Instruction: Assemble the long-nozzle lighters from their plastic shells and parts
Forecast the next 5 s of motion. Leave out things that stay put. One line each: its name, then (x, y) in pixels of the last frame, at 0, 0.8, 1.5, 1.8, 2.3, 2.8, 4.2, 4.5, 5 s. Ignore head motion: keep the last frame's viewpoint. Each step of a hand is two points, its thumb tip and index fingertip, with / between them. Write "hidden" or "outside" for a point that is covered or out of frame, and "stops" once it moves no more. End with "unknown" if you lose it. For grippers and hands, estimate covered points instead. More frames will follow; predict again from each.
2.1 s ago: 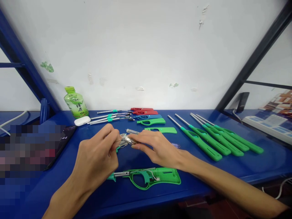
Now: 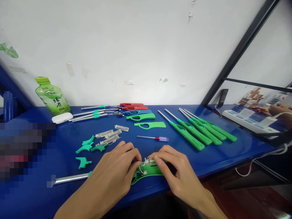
left hand: (137, 158)/(138, 168) (137, 157)/(139, 167) (137, 156)/(139, 167) (137, 156)/(140, 168) (138, 159)/(141, 169) (136, 157)/(139, 168) (140, 179)/(143, 166) (137, 186)/(144, 172) (138, 180)/(144, 170)
right hand: (155, 157)/(147, 162) (155, 159)/(145, 161) (155, 160)/(145, 160) (155, 161)/(145, 160) (156, 162)/(146, 160) (157, 160)/(148, 158) (159, 160)/(151, 161) (158, 162)/(149, 161) (157, 167)/(147, 163)

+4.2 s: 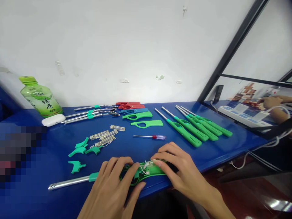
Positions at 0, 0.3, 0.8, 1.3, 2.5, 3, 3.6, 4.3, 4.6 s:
green lighter body with metal nozzle: (133, 173) (132, 173) (131, 173) (130, 173) (132, 172) (130, 175) (130, 176) (130, 176) (126, 178)
green lighter shell cover: (148, 123) (148, 123) (148, 123) (148, 123) (148, 123) (148, 124) (150, 118) (150, 139) (147, 165)
left hand: (137, 180)/(140, 167) (134, 187)/(141, 173) (136, 181)/(141, 170) (136, 178)/(144, 168) (132, 186)/(143, 175) (136, 185)/(139, 163) (136, 182)/(137, 159) (126, 176)/(127, 156) (106, 174)/(115, 167)
right hand: (157, 160)/(148, 161) (156, 161)/(146, 160) (155, 166)/(145, 163) (154, 165)/(147, 165) (164, 136)/(154, 132) (156, 128)/(150, 124) (163, 126)/(153, 116) (168, 149)/(153, 135) (172, 173)/(153, 156)

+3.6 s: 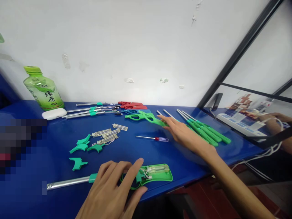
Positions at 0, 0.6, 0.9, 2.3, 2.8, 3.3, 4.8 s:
green lighter body with metal nozzle: (135, 176) (135, 176) (130, 178) (130, 176) (128, 177) stops
green lighter shell cover: (153, 119) (154, 140) (150, 166) (145, 171) (143, 173) (141, 174) (141, 175)
left hand: (138, 183)/(141, 160) (131, 176)/(132, 156) (111, 173)/(120, 166) (99, 182)/(115, 175) (104, 179)/(113, 178) (112, 175)/(115, 159) (93, 186)/(101, 174)
right hand: (166, 128)/(156, 117) (172, 152)/(158, 136) (175, 176)/(156, 157) (171, 174)/(155, 163) (171, 177)/(154, 163) (173, 172)/(153, 165) (163, 177)/(149, 167)

